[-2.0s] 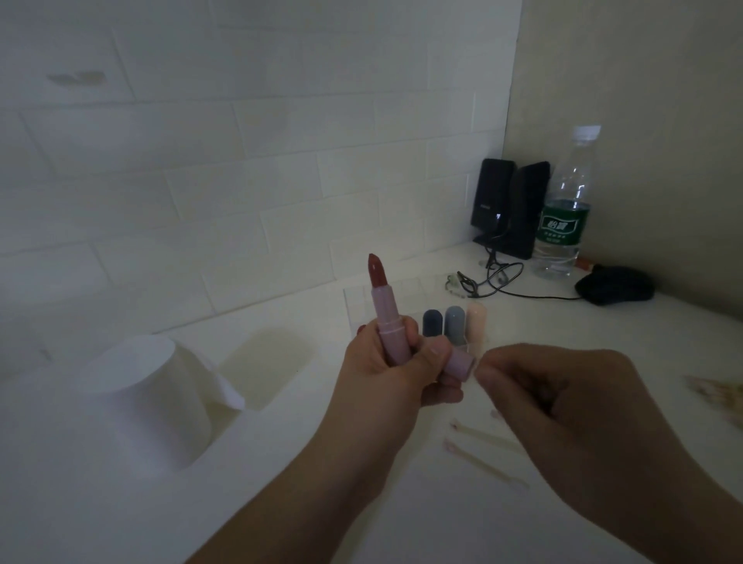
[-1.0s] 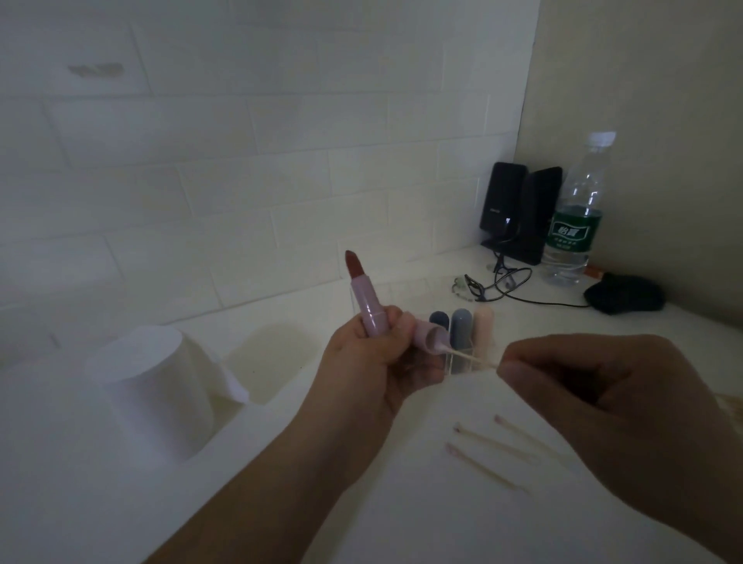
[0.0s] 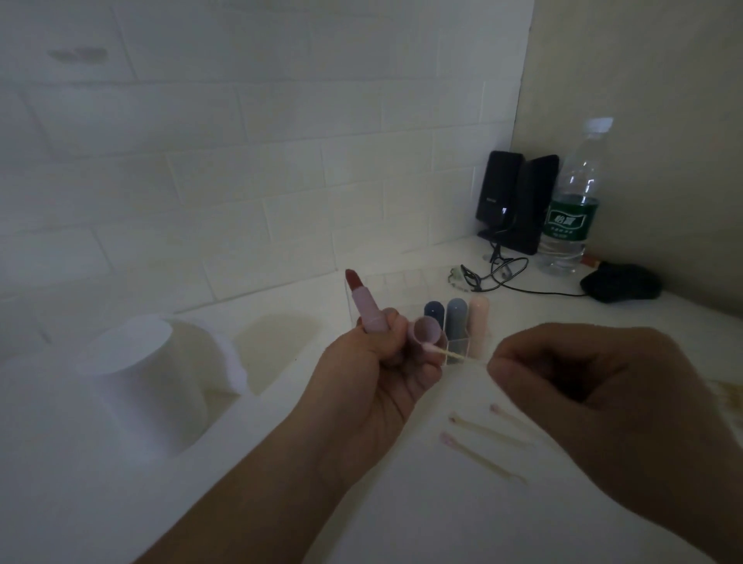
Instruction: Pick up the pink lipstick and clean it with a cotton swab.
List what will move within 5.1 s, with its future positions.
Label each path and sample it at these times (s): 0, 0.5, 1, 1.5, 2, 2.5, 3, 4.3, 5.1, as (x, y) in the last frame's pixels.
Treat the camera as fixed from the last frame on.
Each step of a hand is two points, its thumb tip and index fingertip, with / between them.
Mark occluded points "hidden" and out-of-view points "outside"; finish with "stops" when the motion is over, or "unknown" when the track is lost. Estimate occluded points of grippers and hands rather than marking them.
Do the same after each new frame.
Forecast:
pink lipstick: (370, 314) (383, 311) (388, 302) (386, 304) (385, 301) (366, 288) (362, 291) (366, 295) (357, 298)
pink lipstick cap: (424, 333) (424, 331) (443, 338) (456, 338) (450, 337) (431, 320) (424, 317) (432, 328) (422, 327)
cotton swab: (459, 356) (465, 351) (472, 345) (482, 347) (474, 361) (484, 338) (468, 347) (478, 340) (481, 336)
left hand: (407, 318)/(415, 323) (421, 332)/(399, 336) (435, 320)/(417, 343) (451, 325)/(429, 330) (437, 330)/(424, 328) (420, 317)/(422, 313) (414, 313)/(414, 315) (421, 319)/(405, 315) (419, 302)/(431, 330)

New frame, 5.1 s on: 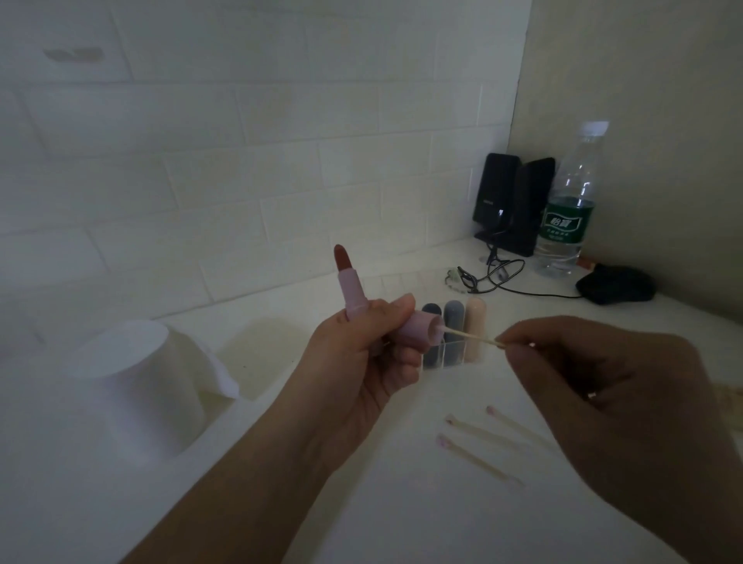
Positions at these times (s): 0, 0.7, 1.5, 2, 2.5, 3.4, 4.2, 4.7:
pink lipstick: (355, 300) (357, 293) (375, 308) (404, 318) (436, 327) (439, 325) (442, 334) (462, 355)
pink lipstick cap: (419, 329) (429, 326) (443, 341) (458, 334) (501, 360) (530, 390) (525, 391) (529, 400)
cotton swab: (478, 338) (519, 320) (536, 388) (540, 431) stops
left hand: (417, 304)/(429, 332) (417, 315)/(400, 315) (430, 339)/(409, 330) (462, 342)/(471, 336) (481, 337)/(520, 341) (424, 314)/(472, 319) (440, 306)/(469, 313) (485, 322)/(476, 342)
right hand: (503, 350)/(488, 354) (542, 323)/(536, 336) (541, 405)/(561, 414) (524, 336)/(523, 303) (478, 407)/(487, 340) (467, 370)/(442, 394) (452, 357)/(430, 385) (425, 402)/(479, 374)

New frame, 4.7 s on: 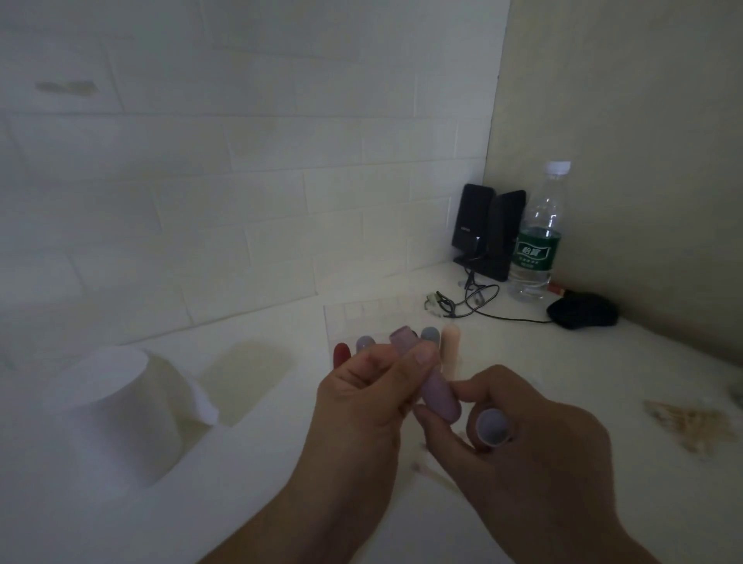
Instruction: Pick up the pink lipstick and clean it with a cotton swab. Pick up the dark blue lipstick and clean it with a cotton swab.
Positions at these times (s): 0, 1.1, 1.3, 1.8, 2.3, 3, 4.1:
pink lipstick: (432, 384) (423, 374) (428, 384) (430, 394) (409, 348) (387, 371) (387, 371)
pink lipstick cap: (492, 427) (496, 361) (485, 370) (481, 383) (436, 321) (387, 343) (387, 343)
dark blue lipstick: (406, 378) (406, 378) (406, 378) (406, 378) (406, 378) (406, 378) (433, 405)
dark blue lipstick cap: (407, 341) (407, 341) (407, 341) (407, 341) (407, 341) (407, 341) (477, 387)
left hand: (451, 354)/(445, 371) (454, 402)/(426, 367) (467, 416)/(445, 376) (480, 404)/(440, 295) (371, 352)/(365, 312) (325, 353)/(342, 285) (463, 399)/(482, 391)
right hand: (397, 429)/(447, 402) (475, 385)/(469, 357) (463, 389)/(458, 360) (446, 395)/(447, 371) (422, 344)/(433, 311) (400, 367)/(389, 311) (435, 386)/(448, 385)

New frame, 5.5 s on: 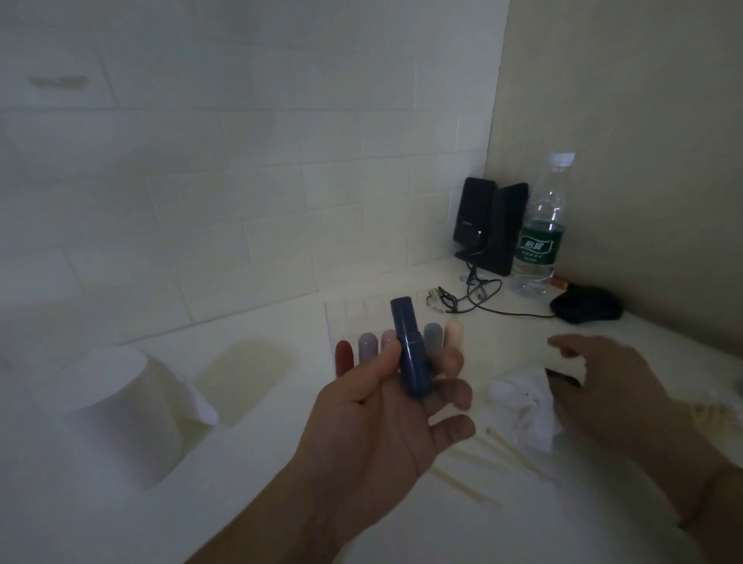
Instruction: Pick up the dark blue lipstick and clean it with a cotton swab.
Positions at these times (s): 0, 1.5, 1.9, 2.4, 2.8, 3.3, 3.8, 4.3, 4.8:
dark blue lipstick: (411, 347) (446, 372) (441, 368) (422, 338) (415, 337) (458, 358) (477, 352) (470, 371) (487, 370)
white tissue: (525, 405) (525, 405) (525, 405) (525, 405) (525, 405) (517, 380) (512, 389) (492, 363) (507, 371)
left hand: (409, 338)/(453, 347) (453, 362)/(456, 340) (448, 358)/(453, 342) (453, 342)/(465, 344) (425, 352)/(457, 355) (467, 376)/(507, 400) (494, 392)/(509, 412) (476, 391)/(486, 330) (505, 425)/(478, 385)
right hand: (548, 369)/(547, 337) (460, 359)/(444, 431) (462, 360)/(429, 414) (493, 356)/(459, 400) (501, 406)/(508, 382) (489, 363)/(483, 345) (488, 376)/(498, 355) (472, 358)/(455, 344) (490, 356)/(474, 350)

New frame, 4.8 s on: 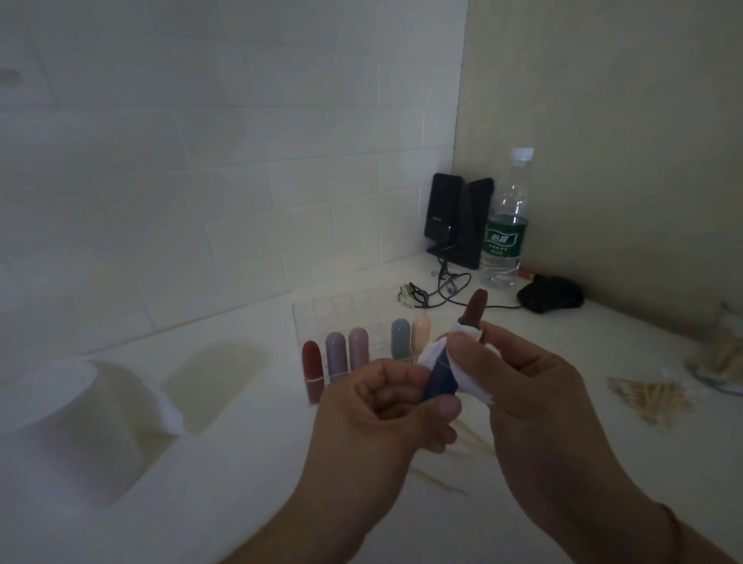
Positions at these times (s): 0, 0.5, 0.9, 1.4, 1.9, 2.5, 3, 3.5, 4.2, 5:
left hand: (464, 415)/(441, 378) (453, 398)/(482, 395) (478, 408)/(464, 387) (478, 412)/(462, 389) (468, 412)/(472, 395) (456, 414)/(471, 388) (465, 407)/(473, 406) (454, 406)/(481, 402) (450, 383)/(464, 385) (444, 395)/(461, 391)
right hand: (447, 349)/(433, 344) (432, 364)/(428, 348) (447, 357)/(431, 343) (453, 358)/(433, 337) (444, 355)/(425, 348) (429, 356)/(420, 346) (421, 366)/(414, 354) (424, 360)/(423, 358) (440, 349)/(428, 344) (452, 343)/(433, 341)

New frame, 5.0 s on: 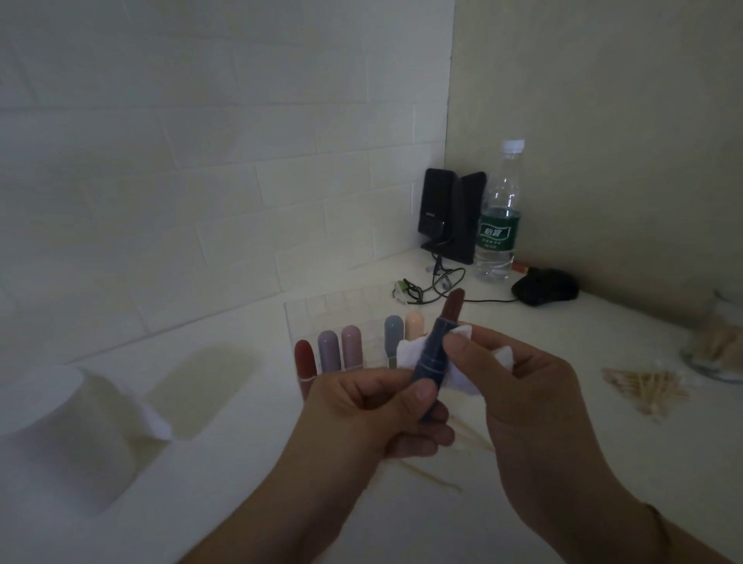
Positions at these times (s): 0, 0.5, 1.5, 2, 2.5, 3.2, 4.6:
dark blue lipstick: (435, 355) (395, 347) (394, 330) (359, 320) (343, 321) (351, 322) (338, 335)
white tissue: (461, 363) (437, 363) (435, 358) (414, 475) stops
left hand: (434, 392)/(453, 386) (416, 378)/(396, 385) (417, 361)/(421, 359) (375, 356)/(394, 353) (362, 341)/(378, 343) (371, 344)/(387, 346) (411, 377)/(385, 370)
right hand: (442, 338)/(422, 337) (434, 358)/(428, 328) (445, 337)/(424, 318) (389, 415)/(397, 392) (609, 352)/(601, 354) (623, 359)/(673, 378) (458, 350)/(441, 342)

